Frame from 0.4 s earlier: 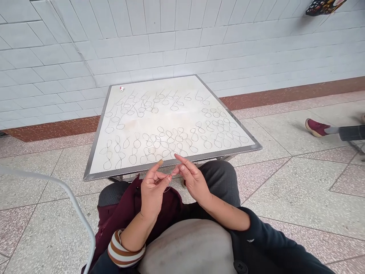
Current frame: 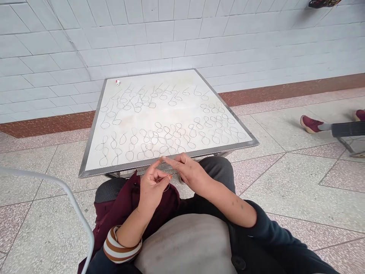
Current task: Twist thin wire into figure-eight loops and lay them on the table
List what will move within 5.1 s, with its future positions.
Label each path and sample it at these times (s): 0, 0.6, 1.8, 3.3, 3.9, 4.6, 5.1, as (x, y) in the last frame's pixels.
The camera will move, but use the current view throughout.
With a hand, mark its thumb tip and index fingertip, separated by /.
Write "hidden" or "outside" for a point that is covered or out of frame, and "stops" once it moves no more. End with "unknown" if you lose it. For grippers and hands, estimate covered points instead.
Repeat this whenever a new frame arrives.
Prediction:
left hand: (171, 175)/(163, 159) (173, 178)/(165, 160) (174, 178)/(168, 162) (175, 178)/(170, 163) (173, 177)/(169, 162) stops
right hand: (176, 170)/(164, 159) (175, 174)/(167, 180) (176, 171)/(169, 171) (173, 176)/(165, 177) (172, 174)/(165, 171) (170, 173)/(164, 175) (169, 177)/(163, 180)

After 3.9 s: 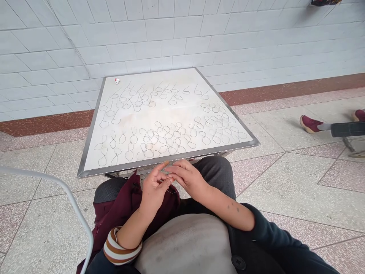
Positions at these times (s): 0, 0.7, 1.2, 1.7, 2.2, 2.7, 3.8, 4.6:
right hand: (172, 175)/(165, 171) (170, 173)/(164, 175) (168, 178)/(162, 180) (172, 174)/(165, 174) (168, 175)/(163, 173) (167, 177)/(166, 181) (170, 174)/(168, 178) (170, 176)/(166, 180)

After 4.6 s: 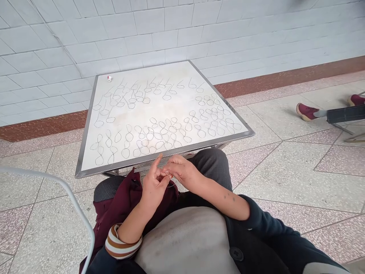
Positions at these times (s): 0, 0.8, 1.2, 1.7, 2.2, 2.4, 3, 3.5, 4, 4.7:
thin wire loop: (171, 179) (164, 173) (165, 172) (164, 171) (165, 173) (165, 173) (164, 173) (165, 169) stops
left hand: (170, 175)/(160, 156) (160, 168)/(152, 155) (162, 168)/(153, 155) (161, 168)/(153, 155) (162, 169)/(154, 155) (162, 170)/(154, 156) (162, 168)/(157, 157) (164, 172)/(157, 155) (163, 169)/(158, 160) (164, 170)/(159, 161)
right hand: (165, 171)/(162, 175) (167, 168)/(167, 174) (166, 170)/(167, 173) (169, 166)/(167, 173) (166, 172)/(169, 175) (166, 172)/(169, 175) (164, 169)/(167, 173) (166, 166)/(169, 169) (167, 167)/(167, 167) (170, 170)/(167, 171)

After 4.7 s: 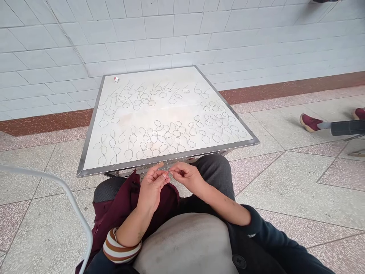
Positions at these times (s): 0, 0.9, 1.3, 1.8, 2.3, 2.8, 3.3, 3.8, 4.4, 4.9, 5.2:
left hand: (167, 173)/(163, 164) (170, 176)/(164, 163) (168, 175)/(162, 163) (167, 175)/(162, 163) (165, 172)/(160, 163) (163, 171)/(158, 162) stops
right hand: (173, 174)/(170, 174) (175, 171)/(170, 170) (173, 172)/(169, 171) (174, 173)/(170, 174) (171, 175)/(167, 176) (170, 178)/(169, 177) (172, 175)/(171, 175) (165, 187)/(166, 185) (166, 186)/(167, 187) (166, 187)/(168, 188) (168, 183)/(167, 180)

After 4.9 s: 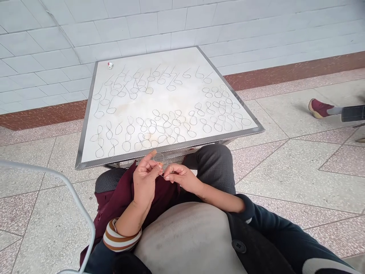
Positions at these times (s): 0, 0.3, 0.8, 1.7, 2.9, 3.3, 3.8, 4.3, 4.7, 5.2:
right hand: (165, 179)/(166, 179) (166, 175)/(165, 172) (166, 174)/(164, 173) (169, 168)/(170, 165) (172, 165)/(169, 162) (171, 164)/(169, 162) (172, 163)/(168, 163) (171, 161)/(167, 161) (169, 162)/(166, 162) (169, 163)/(166, 164)

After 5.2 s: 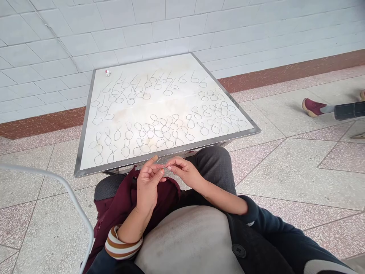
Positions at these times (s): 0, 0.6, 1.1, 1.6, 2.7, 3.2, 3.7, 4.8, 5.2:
thin wire loop: (165, 167) (163, 168) (164, 170) (164, 171) (161, 170) (167, 171) (169, 175) (192, 119) (203, 86)
left hand: (164, 170)/(156, 157) (162, 169)/(155, 158) (163, 169)/(155, 158) (162, 169)/(154, 158) (160, 169)/(152, 159) (167, 174)/(161, 162) (169, 182)/(169, 170) (163, 172)/(164, 166) (163, 170)/(162, 165)
right hand: (168, 167)/(165, 168) (168, 170)/(167, 170) (166, 171)/(164, 173) (165, 169)/(164, 173) (165, 171)/(164, 170) (174, 168)/(166, 162) (173, 172)/(164, 174) (192, 113)/(187, 115) (205, 80)/(202, 84)

